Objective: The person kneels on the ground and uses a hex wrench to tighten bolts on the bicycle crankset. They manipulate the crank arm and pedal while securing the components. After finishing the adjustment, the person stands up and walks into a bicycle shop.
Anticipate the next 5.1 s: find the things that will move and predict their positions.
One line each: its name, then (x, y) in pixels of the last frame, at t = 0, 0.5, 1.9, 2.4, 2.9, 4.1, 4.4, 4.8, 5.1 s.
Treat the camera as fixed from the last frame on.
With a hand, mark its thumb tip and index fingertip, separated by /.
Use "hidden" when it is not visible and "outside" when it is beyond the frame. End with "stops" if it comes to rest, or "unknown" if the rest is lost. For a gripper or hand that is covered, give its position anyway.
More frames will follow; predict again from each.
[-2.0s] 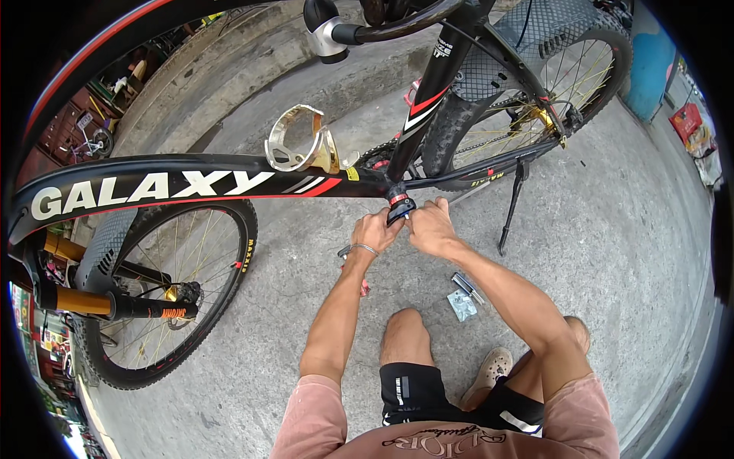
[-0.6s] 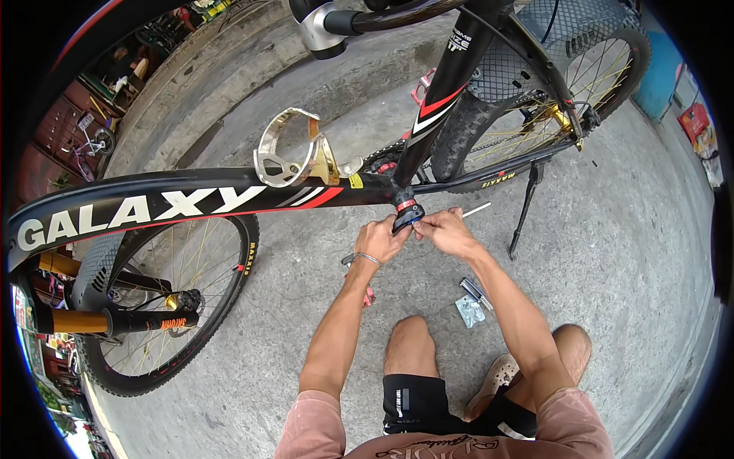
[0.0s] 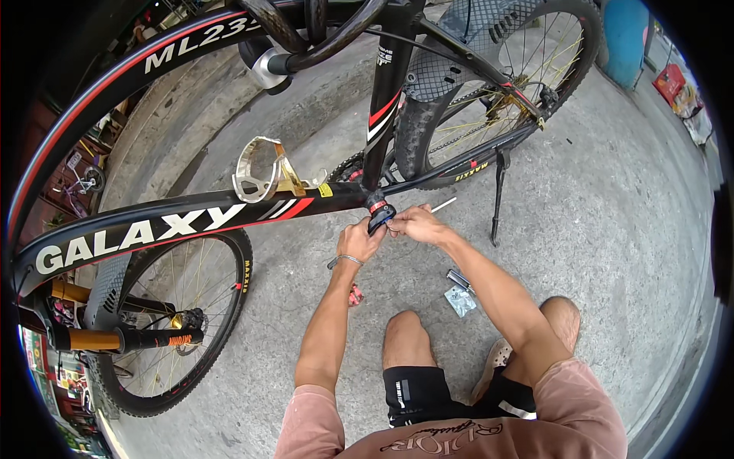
large silver L-shaped hex wrench: (424, 212) (426, 224) (450, 330) stops
blue folding hex key set: (460, 280) (460, 280) (438, 268) (415, 327) (408, 350) (413, 347) (420, 366) (424, 374) (404, 374)
left hand: (383, 227)/(371, 227) (385, 224)/(370, 220) (381, 227)/(359, 211) (426, 340)/(420, 304) (402, 327)/(410, 323) (395, 337)/(412, 342) (412, 361)/(431, 352) (412, 370)/(443, 365) (389, 377)/(398, 340)
right hand: (390, 226)/(395, 237) (395, 229)/(403, 241) (439, 273)/(441, 275) (448, 324)/(434, 304) (430, 332)/(428, 319) (439, 320)/(430, 315) (416, 339)/(408, 332) (410, 354)/(402, 347) (425, 347)/(418, 339)

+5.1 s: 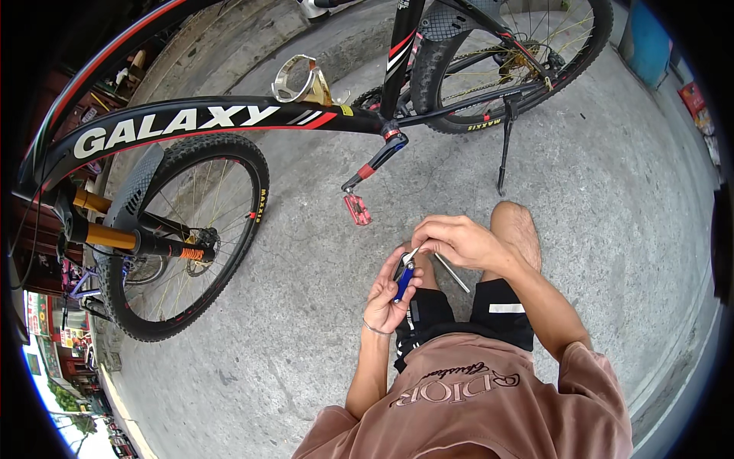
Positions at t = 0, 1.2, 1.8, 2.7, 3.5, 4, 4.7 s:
blue folding hex key set: (404, 281) (389, 209) (377, 155) hidden hidden (377, 166) (360, 139)
left hand: (389, 283)/(400, 253) (402, 199)/(397, 197) (385, 142)/(382, 155) (385, 144)/(380, 151) (385, 141)/(379, 141) (386, 141)/(383, 144) (349, 131)/(364, 124)
right hand: (425, 249)/(419, 242) (425, 198)/(426, 196) (391, 154)/(387, 154) (390, 155)/(388, 157) (393, 152)/(388, 156) (385, 157)/(387, 163) (370, 136)/(370, 134)

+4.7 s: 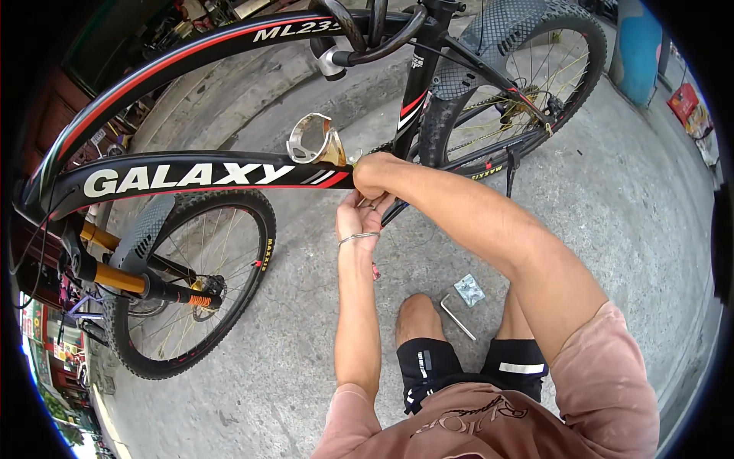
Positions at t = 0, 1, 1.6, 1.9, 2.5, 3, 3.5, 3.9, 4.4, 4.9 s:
blue folding hex key set: (368, 197) (395, 175) (401, 187) (400, 188) (397, 191) (402, 191) (398, 188) (400, 189) hidden hidden
bicycle crank arm with red pedal: (385, 219) (384, 223) (380, 225) (379, 224) (379, 229) (384, 228) (380, 227) (381, 228) (378, 224) (372, 229)
left hand: (357, 190)/(372, 182) (416, 211)/(396, 204) (408, 207)/(393, 204) (408, 208)/(391, 203) (407, 212)/(390, 204) (416, 209)/(393, 209) (414, 207)/(391, 209) (416, 209)/(393, 213) (414, 209)/(391, 209) (357, 233)/(334, 235)
right hand: (377, 194)/(377, 191) (399, 193)/(406, 188) (399, 192)/(405, 190) (403, 196)/(406, 186) (400, 189)/(404, 183) (401, 205)/(407, 193) (393, 202)/(407, 204) (389, 200)/(401, 205) (405, 201)/(406, 192) (387, 200)/(394, 192)

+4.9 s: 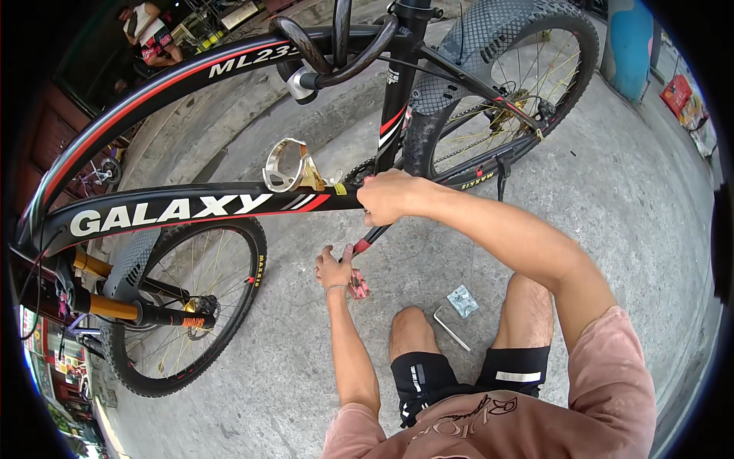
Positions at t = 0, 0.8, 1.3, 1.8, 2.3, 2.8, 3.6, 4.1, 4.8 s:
blue folding hex key set: hidden (537, 234) (524, 242) (467, 251) (426, 203) (418, 210) (419, 207) (415, 220) (419, 212)
bicycle crank arm with red pedal: (364, 242) (408, 207) (431, 210) (407, 228) (401, 227) (391, 233) (385, 234) (381, 237) (379, 237)
left hand: (348, 248)/(325, 249) (395, 188)/(435, 187) (468, 201)/(444, 207) (410, 227)/(382, 219) (396, 217)/(399, 221) (400, 219)/(399, 233) (395, 221)/(393, 235) (399, 228)/(388, 233) (390, 224)/(380, 238)
right hand: (375, 217)/(382, 208) (531, 200)/(530, 215) (510, 217)/(512, 224) (450, 232)/(451, 242) (417, 217)/(414, 211) (414, 219)/(410, 212) (423, 211)/(420, 202) (413, 215)/(414, 225) (415, 222)/(409, 214)

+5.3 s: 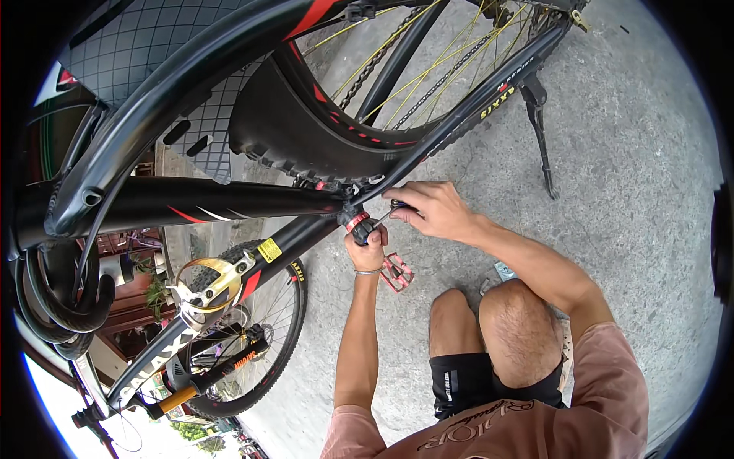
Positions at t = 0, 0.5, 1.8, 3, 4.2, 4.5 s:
blue folding hex key set: (401, 205) (408, 205) (394, 211) (414, 218) (429, 219) (429, 220)
bicycle crank arm with red pedal: (370, 244) (377, 235) (379, 239) (385, 225) (392, 218) (392, 216)
left hand: (375, 235)/(380, 234) (385, 217)/(385, 230) (388, 219)/(383, 229) (397, 204)/(382, 203) (403, 201)/(385, 198) (404, 200)/(385, 198)
right hand: (397, 213)/(393, 201) (388, 200)/(421, 213) (401, 188)/(392, 210) (409, 175)/(401, 193) (408, 178)/(414, 192) (409, 180)/(413, 201)

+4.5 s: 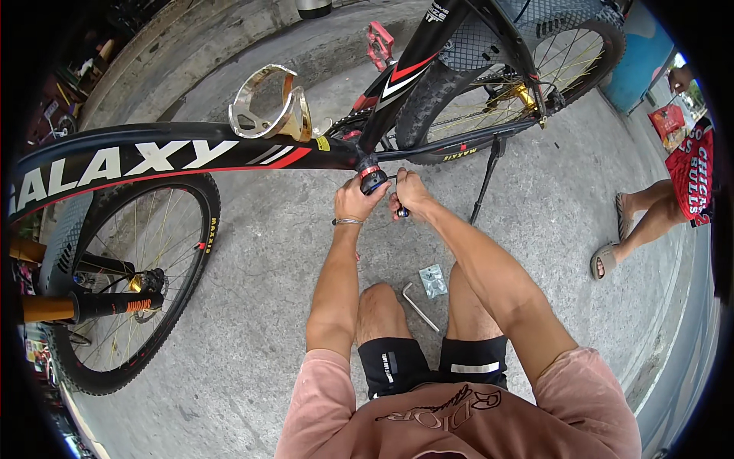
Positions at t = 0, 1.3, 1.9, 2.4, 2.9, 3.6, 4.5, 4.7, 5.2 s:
large silver L-shaped hex wrench: (419, 310) (419, 310) (419, 310) (420, 307) (418, 303) (450, 276) (531, 276) (513, 325) outside
blue folding hex key set: (401, 205) (405, 205) (410, 200) (434, 310) (433, 308) (442, 287) (511, 297) (495, 344) outside
bicycle crank arm with red pedal: (367, 196) (364, 199) (357, 197) (352, 200) (348, 196) (342, 188) (349, 203) stops
left hand: (386, 184)/(365, 181) (385, 184)/(366, 180) (380, 188)/(363, 191) (369, 194)/(359, 195) (348, 212)/(329, 194) (344, 219)/(346, 219) (366, 235)/(344, 236) (404, 290)/(377, 283) (417, 407)/(411, 404)
right hand: (401, 170)/(393, 188) (396, 179)/(391, 192) (416, 178)/(410, 185) (413, 310)/(419, 304) (417, 306)/(416, 305) (444, 263)/(443, 263) (518, 262)/(515, 259) (504, 310)/(500, 308) outside

